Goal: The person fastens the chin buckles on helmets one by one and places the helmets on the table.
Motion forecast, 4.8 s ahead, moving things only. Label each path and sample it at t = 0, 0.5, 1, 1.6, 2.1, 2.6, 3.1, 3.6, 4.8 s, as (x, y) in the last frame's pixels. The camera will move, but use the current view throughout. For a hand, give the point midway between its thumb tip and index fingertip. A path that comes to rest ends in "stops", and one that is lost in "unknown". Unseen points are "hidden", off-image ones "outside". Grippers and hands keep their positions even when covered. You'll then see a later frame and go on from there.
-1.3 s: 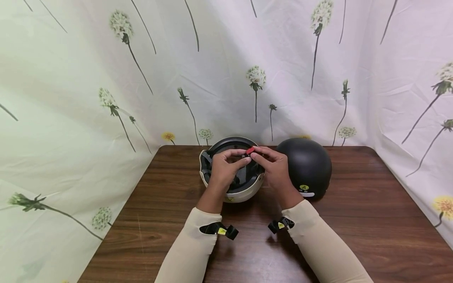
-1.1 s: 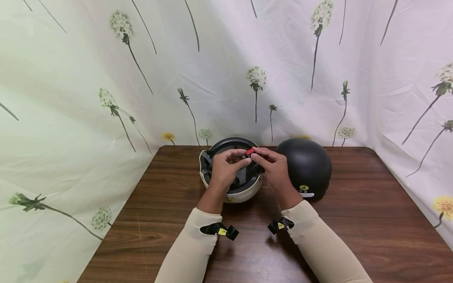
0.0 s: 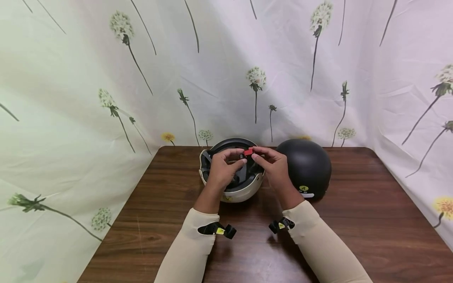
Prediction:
left hand: (236, 155) (233, 155) (227, 154) (207, 152) (201, 160) (201, 163) (201, 167) (205, 167) (235, 175)
right hand: (244, 151) (245, 150) (248, 152) (249, 155) (247, 158) (249, 160) (250, 160) (249, 157) (252, 153)

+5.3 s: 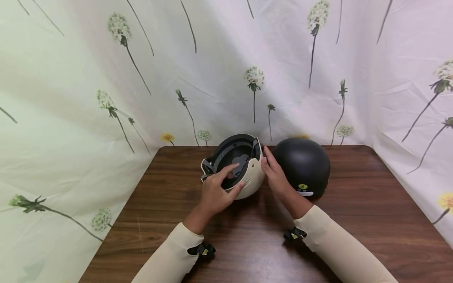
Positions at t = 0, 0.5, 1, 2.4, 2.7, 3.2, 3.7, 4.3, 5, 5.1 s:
cream helmet: (234, 167) (240, 167) (242, 167) (245, 166) (243, 164) (238, 162) stops
left hand: (232, 174) (228, 170) (236, 169) (224, 157) (218, 156) (208, 154) (210, 156) (220, 161) stops
right hand: (254, 152) (251, 159) (252, 158) (251, 164) (249, 165) (249, 165) stops

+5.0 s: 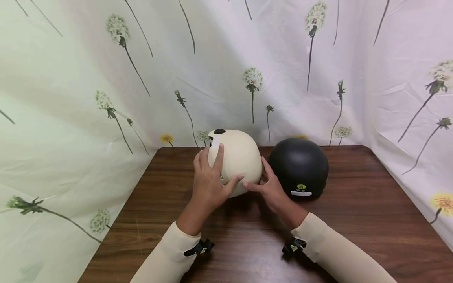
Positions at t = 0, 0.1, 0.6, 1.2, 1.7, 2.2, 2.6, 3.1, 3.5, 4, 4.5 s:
cream helmet: (235, 163) (234, 163) (235, 162) (235, 164) (235, 167) (234, 169) stops
left hand: (222, 160) (222, 160) (223, 161) (219, 164) (217, 164) (214, 164) (212, 166) (211, 170) (211, 170) (212, 170) (217, 167)
right hand: (245, 168) (245, 168) (244, 168) (242, 169) (241, 168) (239, 168) stops

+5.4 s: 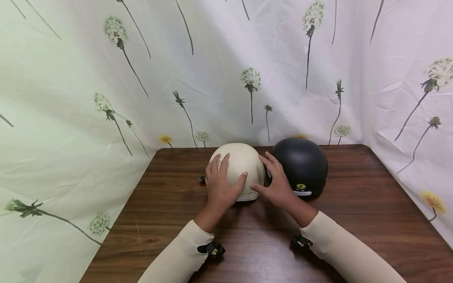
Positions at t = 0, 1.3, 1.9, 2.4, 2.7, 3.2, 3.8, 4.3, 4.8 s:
left hand: (228, 164) (263, 167) (274, 167) (275, 167) (276, 170) (277, 172) (280, 173) stops
right hand: (246, 171) (287, 168) (304, 166) (310, 165) (311, 165) (310, 167) (311, 168) (313, 166) (316, 164)

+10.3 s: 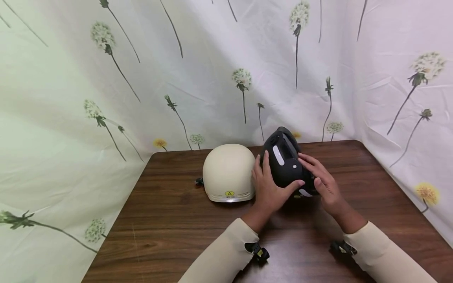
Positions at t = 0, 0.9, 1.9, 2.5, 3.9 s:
black helmet: (289, 162) (296, 162) (296, 166) (298, 167) (303, 168)
left hand: (274, 165) (272, 164) (265, 167) (265, 168) (275, 151)
right hand: (295, 167) (312, 160) (320, 157) (325, 156) (328, 151)

